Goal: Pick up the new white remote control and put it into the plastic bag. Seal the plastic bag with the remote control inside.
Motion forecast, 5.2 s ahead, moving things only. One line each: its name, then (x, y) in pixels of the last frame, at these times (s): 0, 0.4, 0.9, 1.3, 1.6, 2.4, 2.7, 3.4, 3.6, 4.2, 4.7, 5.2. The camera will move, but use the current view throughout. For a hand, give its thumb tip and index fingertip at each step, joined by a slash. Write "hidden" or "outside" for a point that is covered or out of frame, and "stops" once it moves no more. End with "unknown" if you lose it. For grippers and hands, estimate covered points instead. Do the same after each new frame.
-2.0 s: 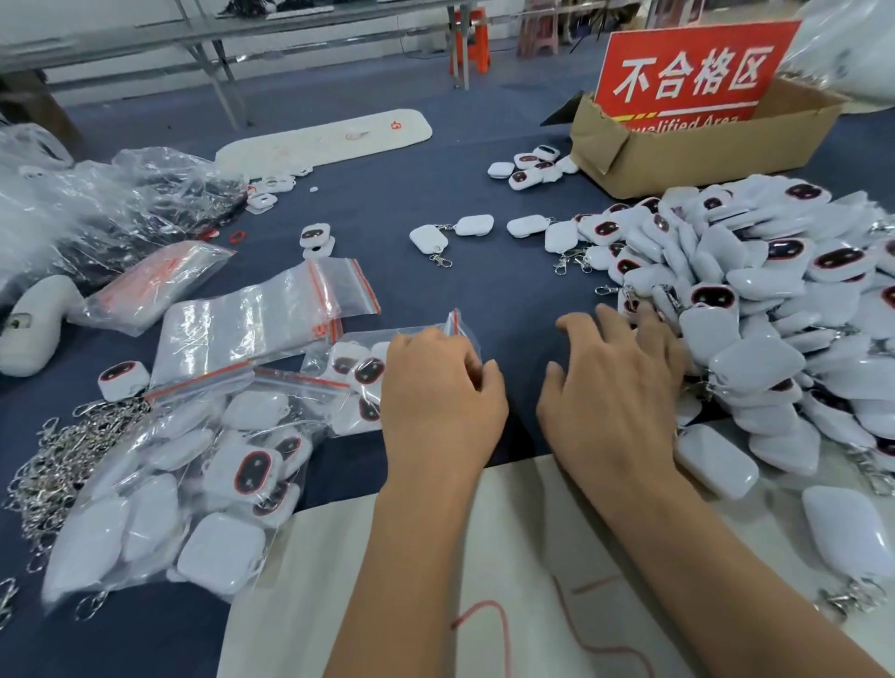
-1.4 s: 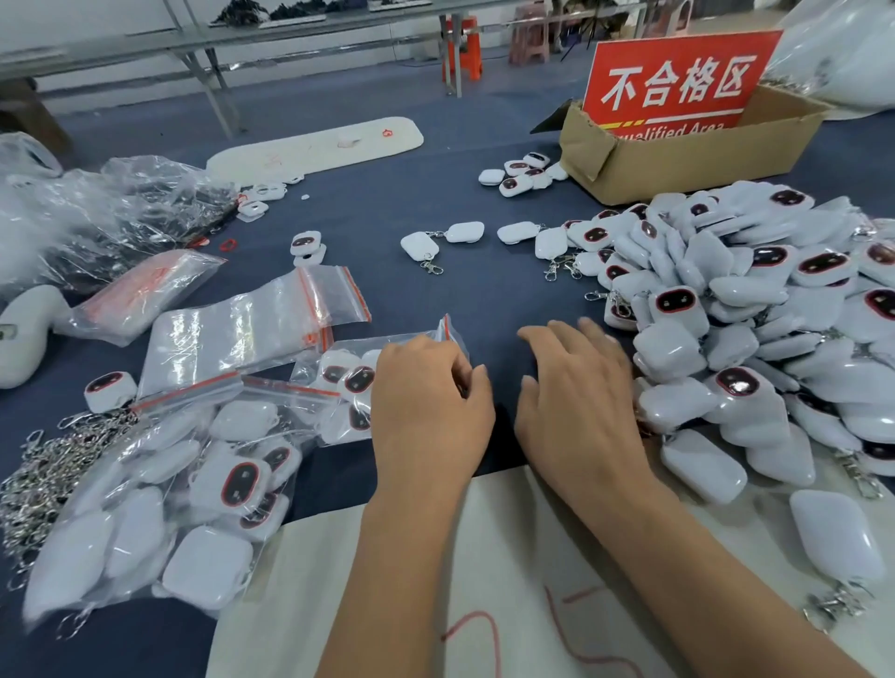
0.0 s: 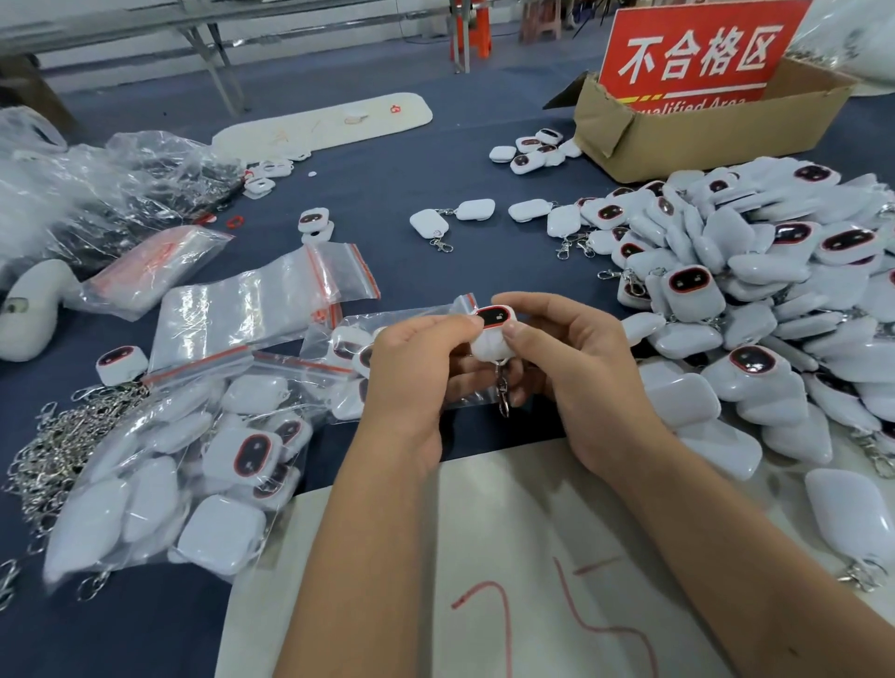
white remote control keychain: (494, 333) (497, 331) (496, 327) (499, 326) (499, 325) (502, 319) (508, 311) (658, 90) hidden hidden hidden hidden
white remote control keychain: (530, 210) (530, 210) (530, 210) (530, 210) (530, 210) (530, 210) (530, 210) (540, 209) (542, 209) (520, 227) (490, 333) (489, 338)
left hand: (474, 327)/(494, 327) (473, 314)/(487, 319) (483, 313)/(488, 314) (485, 315)/(490, 311) (493, 333)/(492, 311) (502, 330)/(509, 301) (510, 321)/(512, 297) (592, 104)/(602, 107) (522, 229)/(536, 225) (502, 216)/(505, 225) (469, 325)/(475, 311) (462, 331)/(474, 320)
right hand: (507, 327)/(493, 306) (515, 326)/(493, 303) (514, 325)/(497, 298) (518, 321)/(500, 299) (518, 320)/(500, 299) (519, 321)/(511, 303) (524, 313)/(517, 296) (694, 71)/(692, 61) (635, 125)/(634, 110) (553, 309)/(549, 259) (511, 334)/(502, 312) (509, 331)/(494, 320)

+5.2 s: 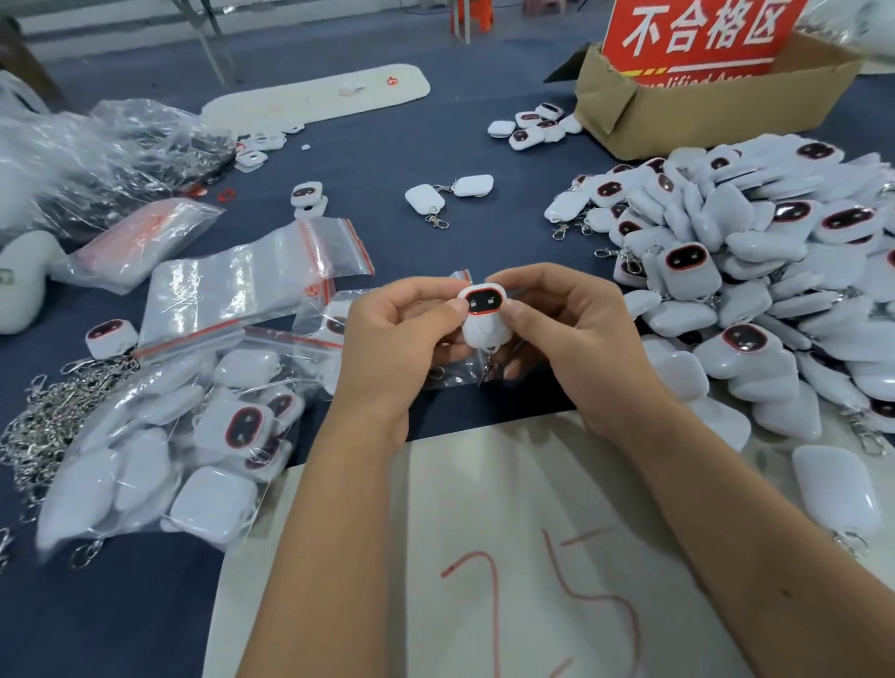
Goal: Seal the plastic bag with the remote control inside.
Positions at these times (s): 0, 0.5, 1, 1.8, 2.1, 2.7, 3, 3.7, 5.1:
white remote control keychain: (484, 315) (484, 317) (576, 172) hidden hidden hidden hidden hidden hidden
white remote control keychain: (565, 207) (565, 207) (560, 214) (551, 228) (487, 316) (495, 330) (495, 328) (496, 313) (587, 173)
left hand: (456, 307)/(468, 295) (460, 309)/(471, 296) (552, 157)/(567, 171) (539, 245)/(549, 235) (464, 312)/(473, 302) (485, 340)/(490, 324) (485, 339)/(493, 308) (499, 320)/(503, 282) (583, 185)/(593, 191)
right hand: (503, 307)/(488, 296) (502, 304)/(493, 299) (566, 200)/(570, 185) (598, 162)/(591, 137) (506, 309)/(495, 295) (520, 309)/(505, 293) (517, 310)/(501, 299) (525, 304)/(507, 286) (576, 210)/(586, 212)

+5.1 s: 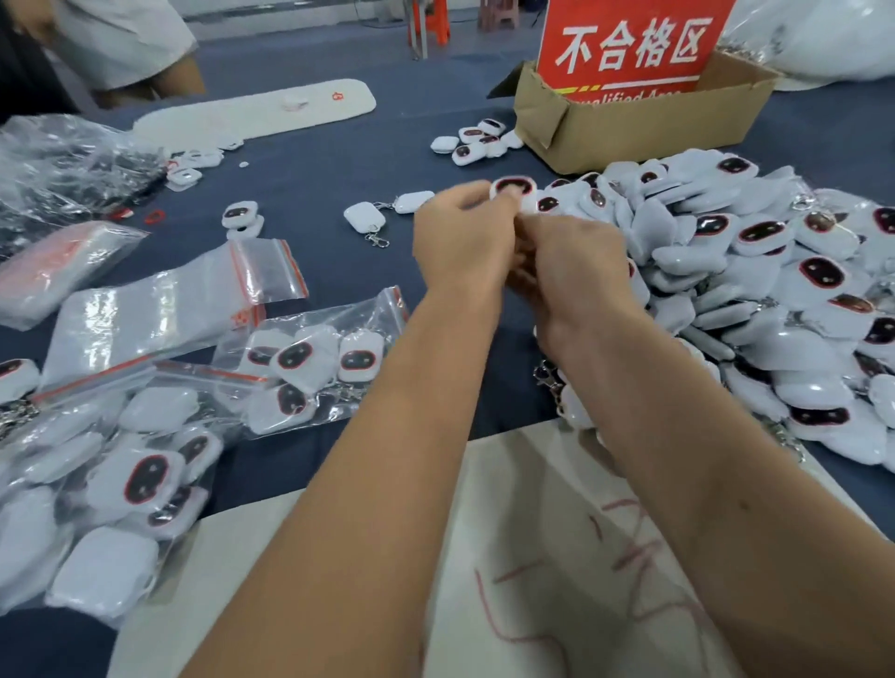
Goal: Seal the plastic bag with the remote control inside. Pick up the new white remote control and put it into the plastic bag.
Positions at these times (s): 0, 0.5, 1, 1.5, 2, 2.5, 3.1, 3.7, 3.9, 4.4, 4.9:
white remote control keychain: (513, 193) (611, 71) hidden hidden hidden hidden hidden hidden hidden hidden hidden
white remote control keychain: hidden hidden (530, 209) (438, 304) (442, 336) (442, 338) (436, 338) (438, 336) (438, 335) (481, 296) (464, 299)
left hand: (513, 203)/(523, 209) (570, 64)/(582, 85) (508, 238)/(513, 232) (427, 296)/(405, 329) (409, 328)/(413, 324) (408, 328)/(425, 344) (418, 323)/(431, 329) (436, 351)/(431, 335) (438, 347)/(431, 337) (426, 341)/(411, 314) (383, 346)/(383, 344)
right hand: (507, 229)/(513, 232) (619, 76)/(606, 84) (563, 164)/(551, 155) (428, 310)/(426, 335) (459, 319)/(425, 323) (461, 319)/(433, 323) (453, 326)/(430, 321) (455, 325)/(431, 322) (454, 329)/(428, 320) (479, 293)/(493, 286) (484, 302)/(470, 292)

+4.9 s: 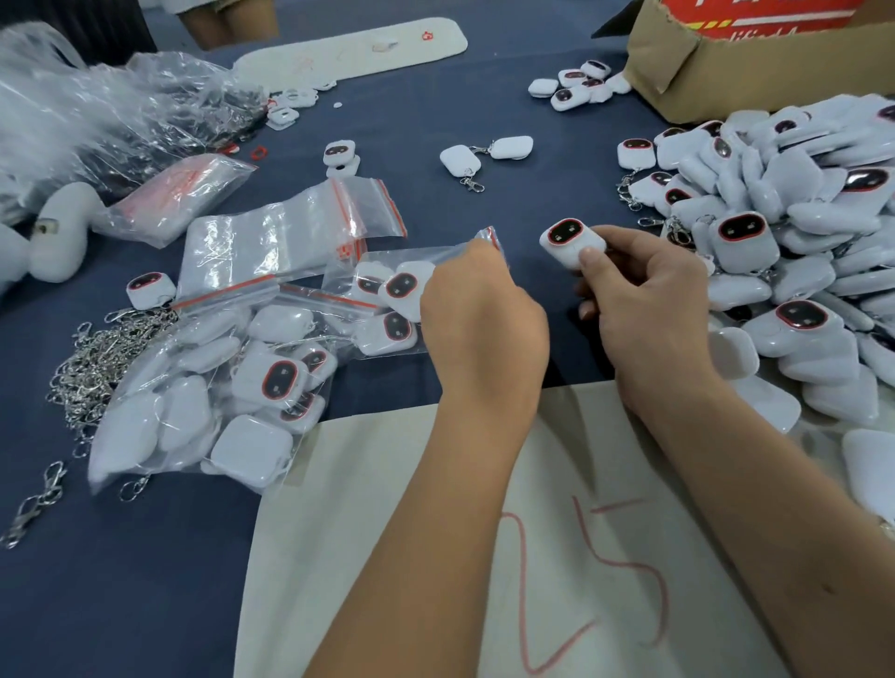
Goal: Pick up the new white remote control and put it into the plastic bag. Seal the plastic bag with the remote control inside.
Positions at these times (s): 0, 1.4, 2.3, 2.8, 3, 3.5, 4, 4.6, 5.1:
white remote control keychain: (572, 243) (539, 287) (508, 301) (517, 309) (520, 308) (518, 306) (516, 305) (516, 305) hidden
white remote control keychain: (744, 240) (744, 240) (744, 240) (744, 240) (744, 240) (737, 238) (717, 223) (689, 202) (629, 222)
clear zip bag of remotes: (406, 294) (460, 296) (463, 292) (459, 297) (462, 297) (414, 287) stops
left hand: (485, 284)/(488, 281) (503, 234)/(511, 255) (388, 293)/(399, 267) (399, 286)/(423, 273) (342, 251)/(364, 233) (575, 320)/(593, 280) (582, 316)/(615, 265) (606, 336)/(632, 284) (526, 309)/(555, 292)
right hand: (592, 248)/(580, 236) (554, 259)/(548, 268) (533, 284)/(537, 287) (529, 286)/(508, 260) (566, 259)/(550, 253) (626, 272)/(612, 263) (633, 264)/(618, 225) (688, 206)/(734, 153) (611, 222)/(631, 191)

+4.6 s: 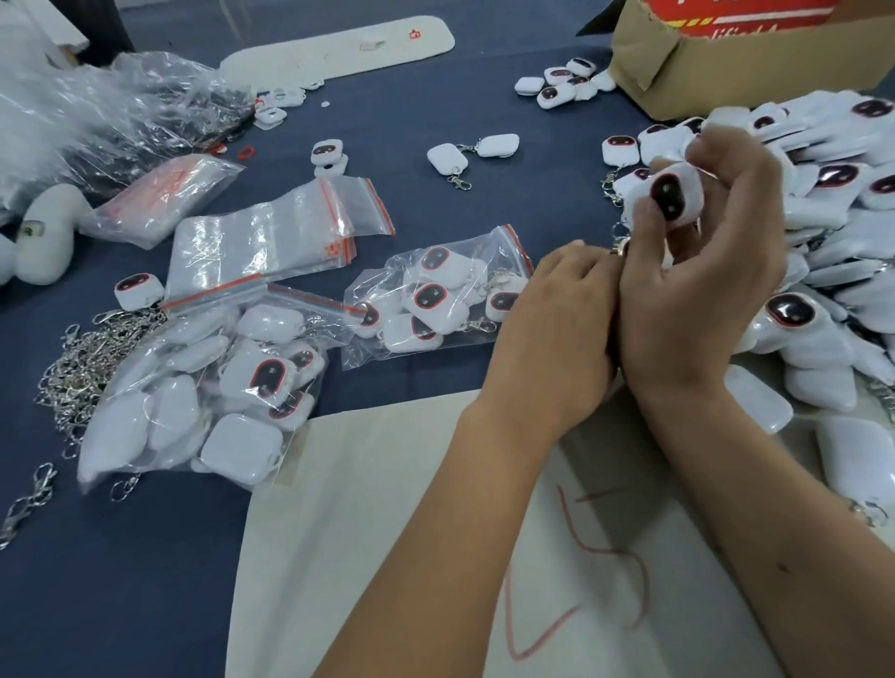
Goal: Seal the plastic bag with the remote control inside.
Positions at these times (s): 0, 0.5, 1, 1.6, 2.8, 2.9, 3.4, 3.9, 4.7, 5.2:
white remote control keychain: (667, 197) (611, 218) (533, 251) (526, 266) (605, 146) (651, 103) hidden hidden hidden hidden
white remote control keychain: (620, 150) (620, 150) (620, 150) (620, 150) (620, 150) (622, 150) (632, 153) (588, 180) (513, 280) (518, 270)
left hand: (590, 330)/(615, 278) (512, 305)/(541, 287) (514, 249)/(523, 253) (498, 242)/(522, 254) (584, 147)/(589, 143) (617, 124)/(625, 115) (613, 159)/(622, 155) (582, 195)/(579, 180) (478, 266)/(505, 257) (484, 255)/(509, 250)
right hand: (666, 201)/(709, 149) (592, 217)/(611, 187) (545, 255)/(527, 226) (548, 247)/(522, 237) (597, 175)/(582, 194) (640, 139)/(643, 136) (717, 10)/(713, 7) (615, 185)/(619, 151) (533, 288)/(515, 254) (529, 281)/(517, 242)

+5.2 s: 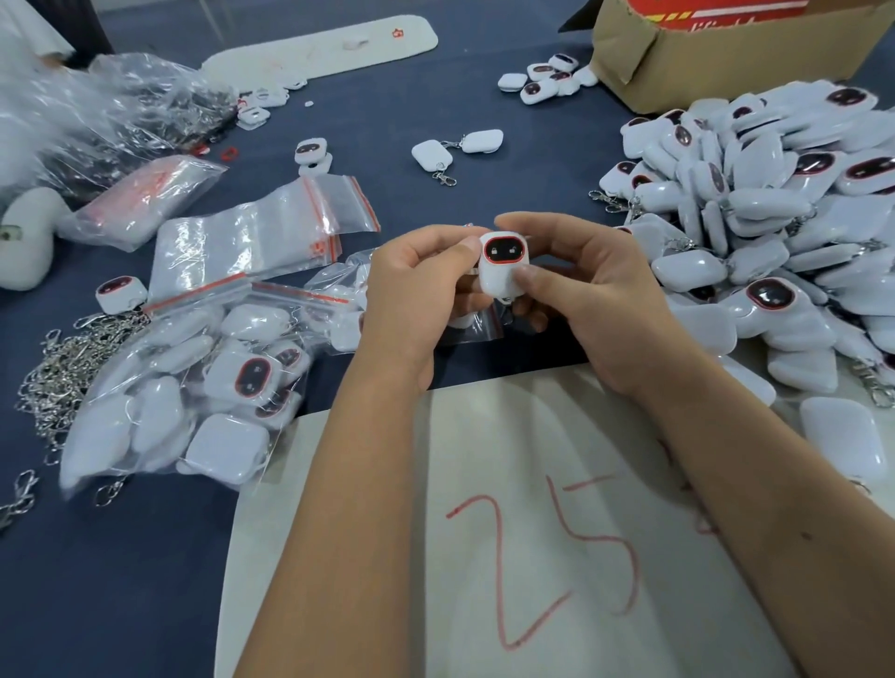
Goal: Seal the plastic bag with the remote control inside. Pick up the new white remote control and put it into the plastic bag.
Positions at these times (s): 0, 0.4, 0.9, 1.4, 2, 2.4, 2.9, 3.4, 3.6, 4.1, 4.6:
white remote control keychain: (503, 263) (502, 261) (504, 265) (504, 265) (578, 156) hidden hidden hidden hidden hidden hidden
white remote control keychain: (620, 178) (620, 178) (620, 178) (620, 178) (620, 178) (620, 178) (636, 176) (520, 274) (509, 287) stops
left hand: (469, 249)/(494, 243) (468, 247)/(496, 236) (491, 248)/(500, 250) (489, 252)/(499, 250) (553, 152)/(565, 149) (622, 26)/(641, 21) (625, 187)/(616, 187) (492, 270)/(499, 274) (477, 277)/(491, 279) (479, 276)/(494, 281) (491, 273)/(496, 267)
right hand: (514, 273)/(502, 235) (514, 272)/(502, 225) (517, 274)/(502, 231) (520, 273)/(502, 233) (568, 184)/(559, 189) (703, 18)/(702, 9) (680, 74)/(676, 51) (552, 261)/(535, 247) (535, 263)/(507, 275) (532, 265)/(512, 268) (526, 261)/(514, 258)

